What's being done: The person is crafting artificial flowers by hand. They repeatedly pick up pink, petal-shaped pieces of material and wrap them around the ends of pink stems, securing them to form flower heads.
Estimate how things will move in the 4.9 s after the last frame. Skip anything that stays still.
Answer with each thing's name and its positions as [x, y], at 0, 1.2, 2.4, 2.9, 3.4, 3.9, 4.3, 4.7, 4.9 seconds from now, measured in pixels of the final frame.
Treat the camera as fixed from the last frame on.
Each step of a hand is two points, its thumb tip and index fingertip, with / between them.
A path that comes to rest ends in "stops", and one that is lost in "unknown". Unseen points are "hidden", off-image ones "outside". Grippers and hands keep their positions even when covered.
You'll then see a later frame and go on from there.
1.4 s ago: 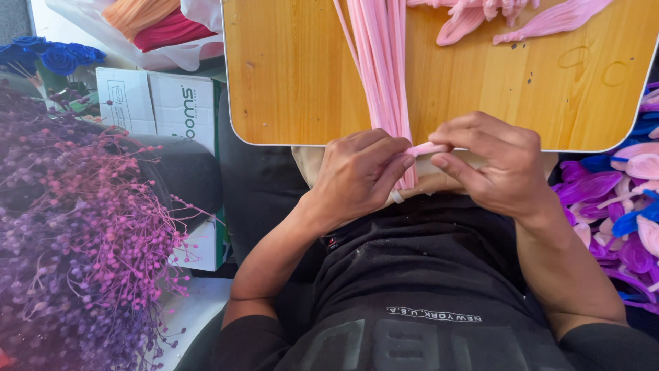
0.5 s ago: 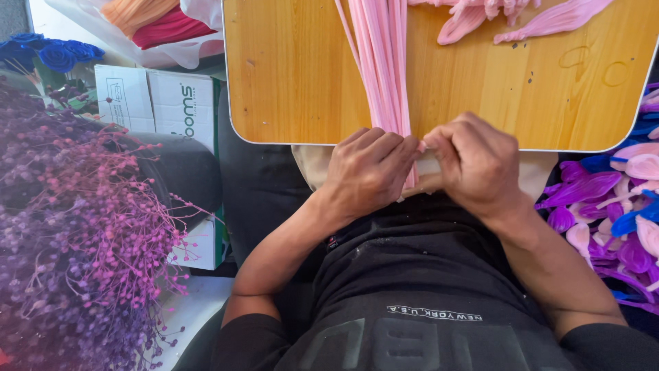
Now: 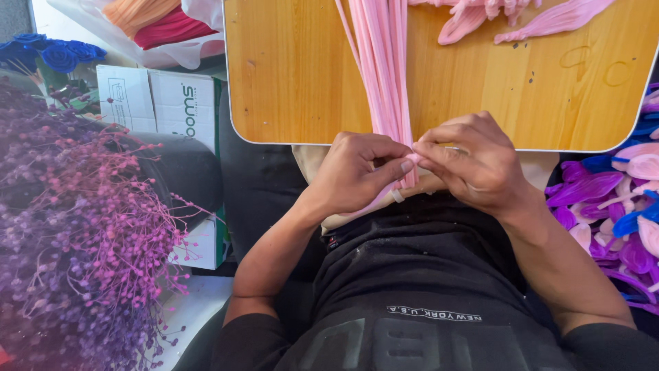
pink pipe-cleaner petal: [396, 180] [384, 91] [456, 122] [452, 118] [454, 129] [449, 128] [450, 130] [435, 125] [424, 143]
left hand: [412, 163]/[416, 162] [416, 138]/[418, 124] [425, 168]/[426, 171] [423, 170]/[422, 176] [419, 173]/[422, 176] [413, 172]/[418, 177] [415, 172]/[416, 177] [406, 168]/[413, 176] [423, 163]/[416, 163]
right hand: [419, 157]/[416, 149] [424, 146]/[416, 148] [435, 125]/[416, 113] [412, 163]/[397, 115] [428, 116]/[402, 128] [404, 134]/[380, 131] [454, 88]/[414, 99] [476, 107]/[439, 77] [439, 115]/[424, 103]

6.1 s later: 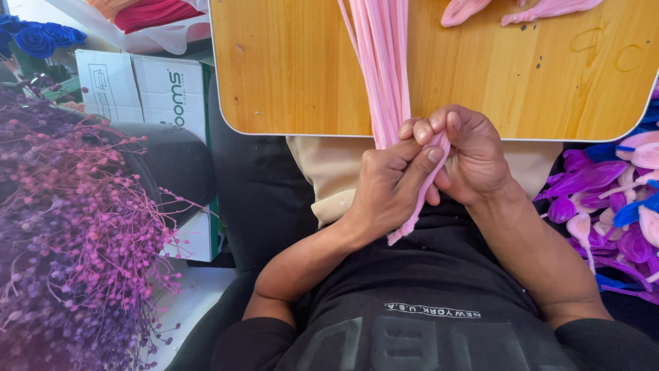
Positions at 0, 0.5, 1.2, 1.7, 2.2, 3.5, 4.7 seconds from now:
pink pipe-cleaner petal: [427, 175] [384, 125] [401, 108] [411, 117] [410, 124] [417, 149] [413, 153]
left hand: [439, 146]/[445, 175] [376, 104]/[385, 96] [414, 132]/[409, 129] [383, 75]/[385, 68] [400, 109]/[397, 107] [407, 112]/[409, 112] [406, 122]/[406, 98]
right hand: [450, 115]/[433, 128] [394, 159]/[391, 179] [418, 136]/[422, 176] [430, 154]/[436, 194] [430, 140]/[424, 164] [418, 135]/[419, 128] [420, 145]/[425, 130]

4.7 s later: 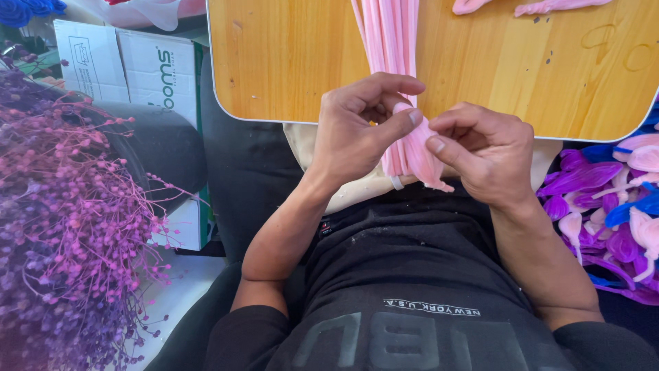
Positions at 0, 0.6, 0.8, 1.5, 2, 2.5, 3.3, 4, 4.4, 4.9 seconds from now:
pink pipe-cleaner petal: [420, 147] [417, 114] [408, 108] [404, 122] [409, 113] [405, 106] [459, 82] [460, 110] [439, 127] [439, 125]
left hand: [416, 115]/[417, 89] [407, 86]/[397, 58] [429, 111]/[421, 108] [416, 116]/[401, 134] [422, 108]/[402, 116] [422, 99]/[411, 111] [434, 139]/[432, 150] [429, 156]/[427, 165] [436, 152]/[435, 157] [442, 138]/[435, 149]
right hand: [427, 140]/[434, 124] [422, 139]/[439, 106] [431, 128]/[443, 105] [412, 143]/[416, 141] [425, 131]/[436, 114] [420, 120]/[427, 111] [436, 115]/[435, 113] [467, 69]/[437, 101] [420, 108]/[415, 108] [442, 92]/[421, 97]

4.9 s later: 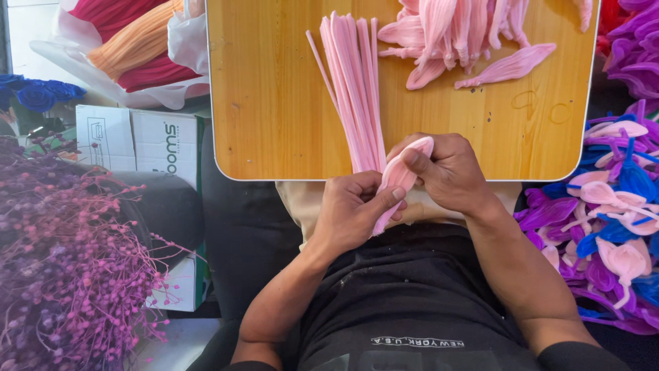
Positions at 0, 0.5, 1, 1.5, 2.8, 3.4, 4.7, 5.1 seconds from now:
pink pipe-cleaner petal: [402, 178] [392, 185] [392, 196] [397, 185] [406, 211] [381, 171] [392, 140] [407, 169]
left hand: [405, 189]/[401, 198] [403, 187]/[400, 198] [404, 181]/[406, 180] [399, 194]/[404, 191] [404, 192]/[400, 201] [369, 154]/[367, 151] [379, 151]/[371, 132] [396, 180]/[393, 193]
right hand: [400, 153]/[386, 157] [382, 169]/[370, 172] [400, 149]/[387, 153] [419, 143]/[403, 142] [403, 148]/[380, 172] [383, 186]/[383, 192] [412, 166]/[404, 159] [412, 166]/[412, 146]

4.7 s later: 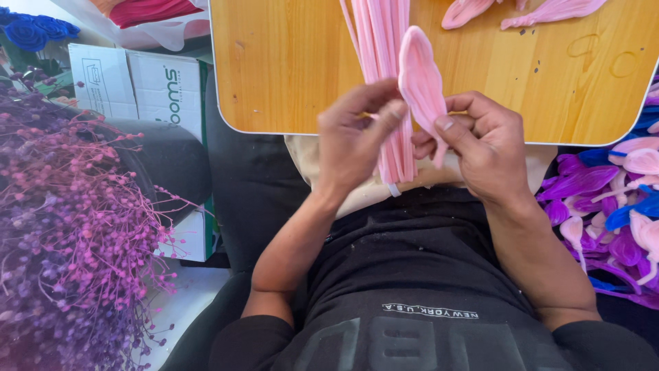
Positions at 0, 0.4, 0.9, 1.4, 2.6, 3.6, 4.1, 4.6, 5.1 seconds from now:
pink pipe-cleaner petal: [422, 88] [437, 123] [430, 158] [419, 169] [421, 178] [424, 159] [392, 121] [378, 125] [386, 125]
left hand: [407, 99]/[399, 76] [423, 136]/[417, 151] [436, 186]/[394, 184] [421, 199]/[378, 195] [432, 194]/[438, 208] [436, 157]/[437, 191] [393, 119]/[403, 120] [355, 93]/[373, 94] [392, 124]/[388, 127]
right hand: [442, 120]/[434, 111] [444, 120]/[445, 95] [425, 124]/[426, 137] [413, 146]/[439, 164] [432, 145]/[419, 144] [416, 131]/[423, 145] [457, 112]/[412, 97] [399, 149]/[412, 170] [396, 155]/[405, 181]

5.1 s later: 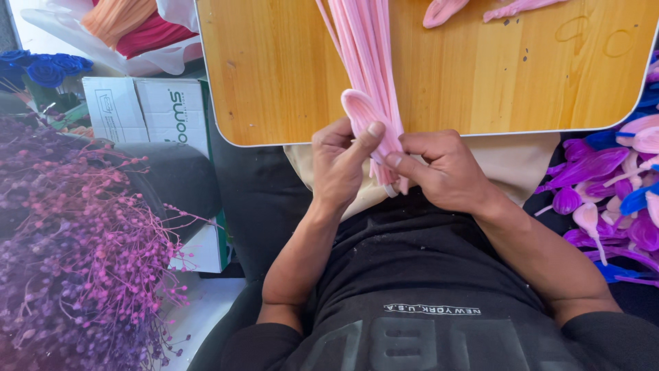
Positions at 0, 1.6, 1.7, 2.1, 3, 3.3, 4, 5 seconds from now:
large bundle of pink pipe cleaners: [369, 60] [369, 60] [369, 60] [368, 63] [310, 51] stops
small bunch of pink pipe cleaners: hidden hidden hidden hidden [407, 75] [386, 89] [357, 96] [350, 89]
single pink pipe cleaner: hidden hidden hidden hidden hidden hidden [397, 90] [436, 51]
single pink pipe cleaner: hidden hidden hidden hidden hidden hidden [384, 78] [402, 64]
left hand: [376, 128]/[374, 131] [362, 115]/[356, 103] [362, 115]/[353, 101] [376, 114]/[329, 73] [345, 99]/[297, 62] [384, 112]/[373, 94] [376, 106]/[373, 115] [353, 110]/[364, 95]

